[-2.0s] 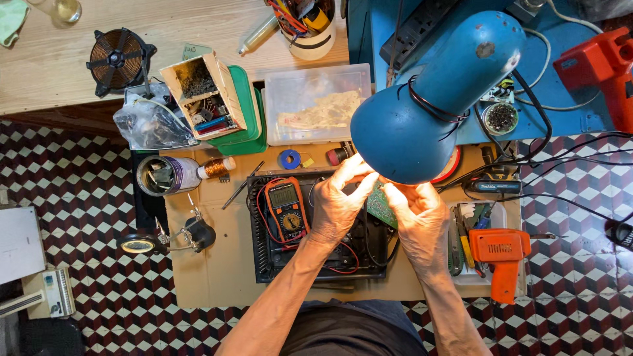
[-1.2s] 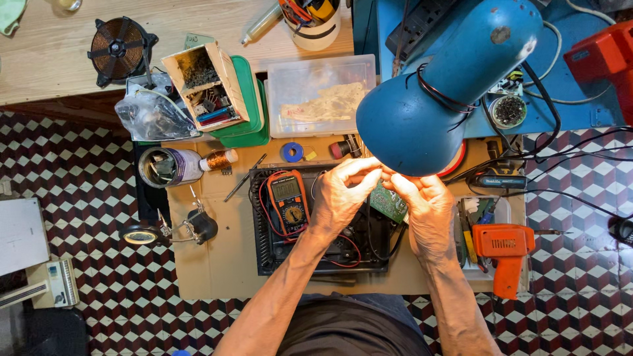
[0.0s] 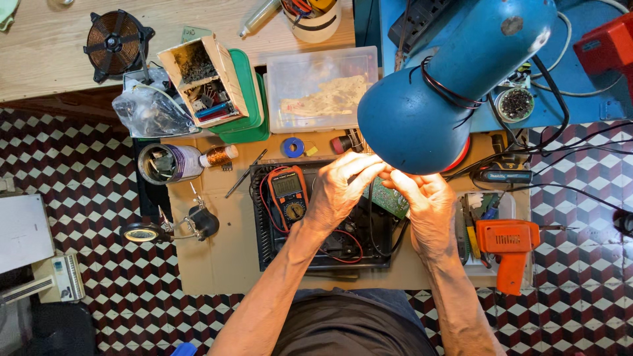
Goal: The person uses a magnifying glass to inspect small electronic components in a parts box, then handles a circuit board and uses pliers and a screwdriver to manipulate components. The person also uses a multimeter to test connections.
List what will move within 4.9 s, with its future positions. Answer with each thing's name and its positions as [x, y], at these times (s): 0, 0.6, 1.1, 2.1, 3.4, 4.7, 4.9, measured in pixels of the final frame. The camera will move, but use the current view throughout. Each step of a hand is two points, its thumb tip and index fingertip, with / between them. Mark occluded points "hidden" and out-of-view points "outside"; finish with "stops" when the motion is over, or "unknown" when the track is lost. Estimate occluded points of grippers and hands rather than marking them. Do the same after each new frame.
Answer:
right hand: [398, 174]/[395, 163] [399, 174]/[396, 162] [400, 172]/[398, 163] [403, 169]/[400, 163] [395, 173]/[399, 161] [388, 177]/[398, 161] [384, 177]/[391, 163]

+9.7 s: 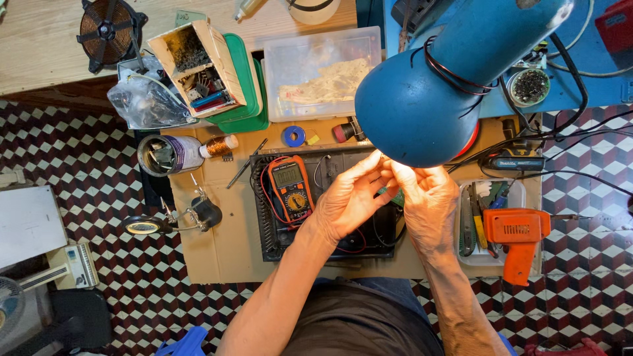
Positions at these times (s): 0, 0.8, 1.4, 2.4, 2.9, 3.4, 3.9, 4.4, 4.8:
tiny electronic component: hidden [380, 158] hidden [276, 226] [304, 242] [332, 244] [325, 228] [311, 242] [356, 254]
left hand: [373, 154]/[384, 158] [365, 159]/[377, 159] [234, 237]/[244, 226] [262, 228]/[275, 219] [294, 243]/[308, 233] [321, 237]/[328, 228] [316, 235]/[322, 229] [305, 251]/[308, 243] [347, 265]/[351, 257]
right hand: [397, 163]/[393, 155] [393, 167]/[390, 156] [281, 95]/[281, 85] [288, 237]/[290, 219] [304, 252]/[308, 241] [331, 264]/[337, 260] [427, 247]/[428, 246] [430, 247]/[425, 225] [407, 237]/[402, 226]

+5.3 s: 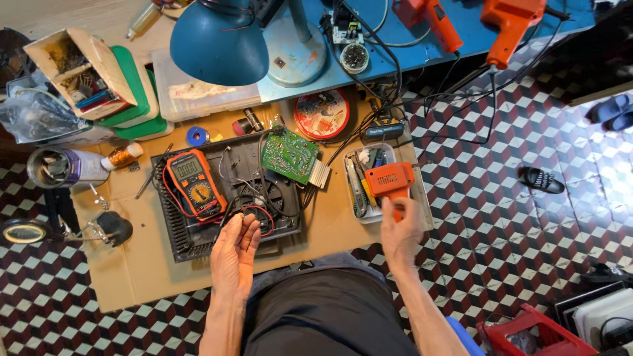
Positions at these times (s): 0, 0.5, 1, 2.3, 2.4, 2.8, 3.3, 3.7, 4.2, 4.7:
orange soldering gun: [392, 184] [389, 184] [338, 209] [324, 190] stops
red and black needle-nose pliers: hidden hidden [384, 195] [430, 178] [416, 194] [252, 196] [248, 180] stops
tiny electronic component: [242, 214] [270, 210] [289, 214] [243, 163] [239, 159] [224, 145] [226, 138] [231, 140] [234, 148] [223, 143]
left hand: [233, 222]/[240, 217] [262, 217]/[269, 213] [280, 218]/[286, 215] [231, 171]/[243, 166] [226, 165]/[238, 162] [213, 153]/[222, 146] [214, 149]/[221, 142] [219, 150]/[228, 143] [224, 152]/[231, 147] [210, 148]/[220, 142]
right hand: [382, 205]/[393, 204] [393, 215]/[407, 211] [349, 234]/[360, 220] [420, 192]/[423, 176] [394, 203]/[386, 195] [244, 209]/[247, 209] [242, 193]/[243, 190] [239, 189]/[244, 180] [240, 190]/[251, 181] [242, 194]/[252, 179]

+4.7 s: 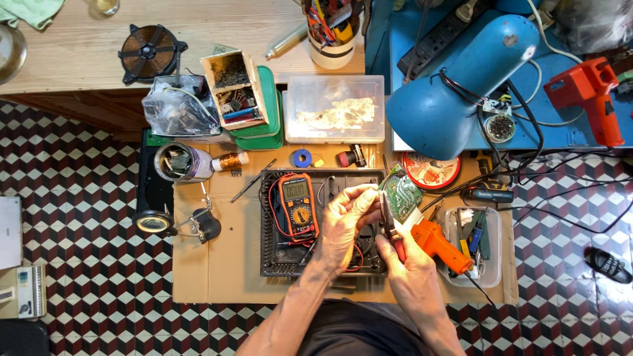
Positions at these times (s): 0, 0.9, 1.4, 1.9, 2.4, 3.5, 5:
red and black needle-nose pliers: [389, 227] [396, 241] [396, 245] [394, 246] [396, 247] [391, 245] [396, 260]
tiny electronic component: [379, 192] [378, 200] [379, 204] [379, 208] [387, 207] [382, 203] [385, 216]
left hand: [368, 194]/[373, 188] [369, 202]/[377, 203] [370, 207]/[377, 208] [369, 209]/[377, 211] [374, 207]/[386, 208] [370, 206]/[382, 206] [374, 217]/[386, 220]
right hand: [382, 242]/[387, 226] [394, 252]/[380, 250] [395, 255]/[382, 256] [392, 256]/[380, 262] [394, 257]/[384, 266] [388, 255]/[373, 260] [385, 269]/[376, 276]

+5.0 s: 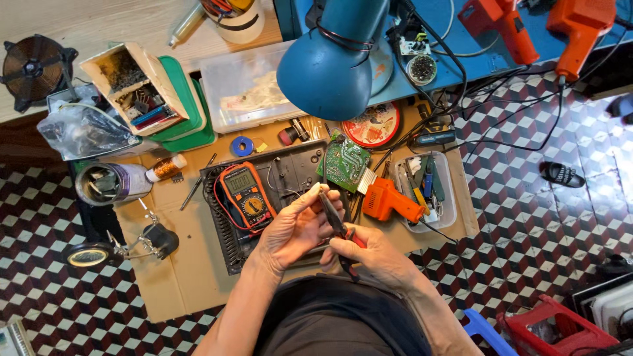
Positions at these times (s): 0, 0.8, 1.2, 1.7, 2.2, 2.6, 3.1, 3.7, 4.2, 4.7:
red and black needle-nose pliers: [339, 228] [416, 187] stops
blue screwdriver handle: hidden hidden hidden [362, 216] [327, 203] [320, 208] [282, 226] [285, 211] [297, 212] [301, 212]
metal screwdriver shaft: hidden hidden hidden [371, 174] [361, 172] [352, 185] [420, 161] [307, 216] [309, 211] [317, 211]
tiny electronic component: [322, 187] [293, 177] [291, 180] [307, 176] [314, 183] [310, 189] [299, 184] [283, 178] [302, 180] [304, 179]
left hand: [312, 190]/[325, 190] [285, 183]/[290, 179] [282, 187]/[287, 178] [300, 185]/[307, 175] [306, 189]/[315, 181] [306, 192]/[316, 197] [270, 207]/[285, 212] [274, 181]/[290, 185] [294, 185]/[299, 184] [300, 187]/[302, 185]
right hand: [331, 240]/[327, 248] [424, 182]/[426, 179] [429, 163]/[434, 161] [371, 189]/[364, 184] [347, 184]/[344, 177] [333, 196]/[334, 195] [441, 138]/[435, 146] [318, 226]/[312, 221] [315, 210]/[309, 200] [329, 209]/[321, 206]

